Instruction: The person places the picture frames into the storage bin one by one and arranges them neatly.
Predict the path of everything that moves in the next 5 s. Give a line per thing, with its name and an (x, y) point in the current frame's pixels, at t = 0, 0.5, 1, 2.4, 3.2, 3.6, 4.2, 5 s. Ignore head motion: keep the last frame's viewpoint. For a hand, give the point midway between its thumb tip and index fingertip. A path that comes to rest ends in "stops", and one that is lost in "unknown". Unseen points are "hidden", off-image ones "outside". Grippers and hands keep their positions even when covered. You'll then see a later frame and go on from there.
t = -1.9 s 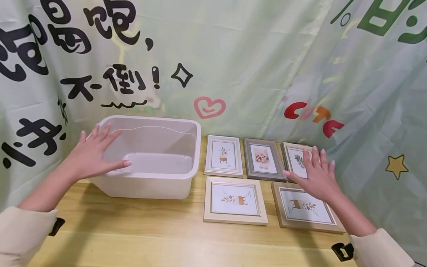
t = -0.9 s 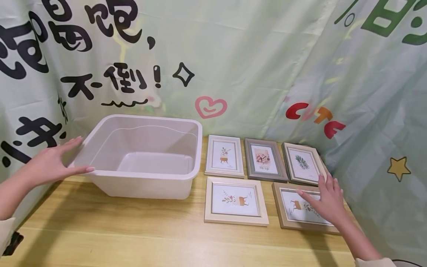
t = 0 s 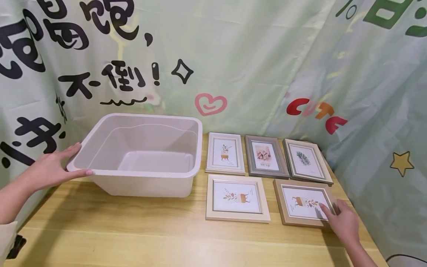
brown wooden picture frame: (308, 203) (308, 203) (308, 203) (311, 197) (310, 190) (307, 187) (305, 183) (310, 163)
right hand: (333, 209) (343, 214) (344, 218) (353, 200) (351, 184) (345, 178) (341, 166) (347, 138)

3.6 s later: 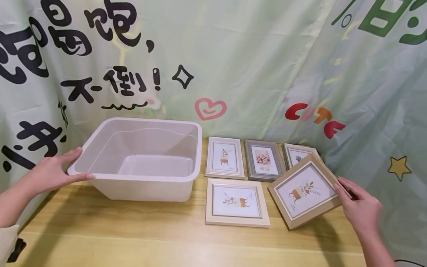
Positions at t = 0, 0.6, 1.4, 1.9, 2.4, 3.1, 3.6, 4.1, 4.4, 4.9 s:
brown wooden picture frame: (306, 191) (304, 186) (308, 167) (291, 152) (268, 142) (243, 129) (222, 115) (192, 117) (188, 125) (187, 139)
right hand: (344, 181) (339, 169) (344, 142) (328, 122) (302, 111) (276, 97) (255, 83) (223, 89) (214, 100) (207, 118)

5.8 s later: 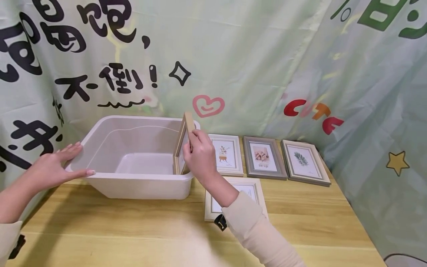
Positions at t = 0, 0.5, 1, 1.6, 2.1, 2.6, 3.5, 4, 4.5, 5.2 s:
right hand: (192, 137) (187, 148) (188, 151) (188, 153) (197, 146) (217, 154) (213, 186) (204, 206) (205, 212) (207, 199)

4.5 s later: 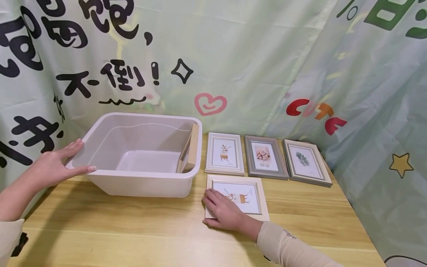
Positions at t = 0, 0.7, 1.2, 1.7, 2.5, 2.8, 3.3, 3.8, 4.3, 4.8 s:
light beige picture frame: (237, 198) (237, 198) (237, 198) (235, 198) (236, 202) (236, 202) (236, 200) (243, 191) (253, 178) (262, 177)
right hand: (206, 211) (208, 198) (209, 187) (208, 188) (213, 188) (218, 183) (221, 180) (228, 165) (238, 151) (254, 147)

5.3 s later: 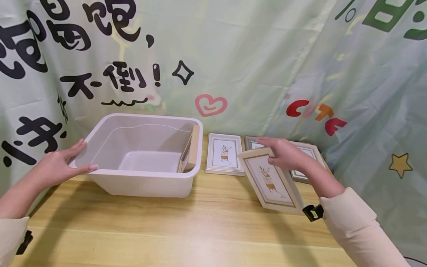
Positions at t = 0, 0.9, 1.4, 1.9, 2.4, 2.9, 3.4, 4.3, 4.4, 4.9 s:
light beige picture frame: (269, 180) (257, 169) (250, 157) (245, 141) (238, 124) (221, 109) (196, 106) (181, 136) (181, 139) (181, 147)
right hand: (267, 149) (272, 151) (269, 146) (268, 130) (267, 111) (256, 91) (227, 88) (198, 122) (195, 127) (184, 146)

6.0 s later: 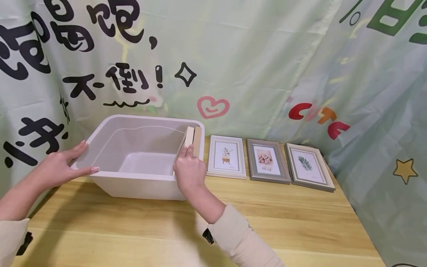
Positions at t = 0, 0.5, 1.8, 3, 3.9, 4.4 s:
right hand: (187, 152) (183, 153) (218, 170) unknown

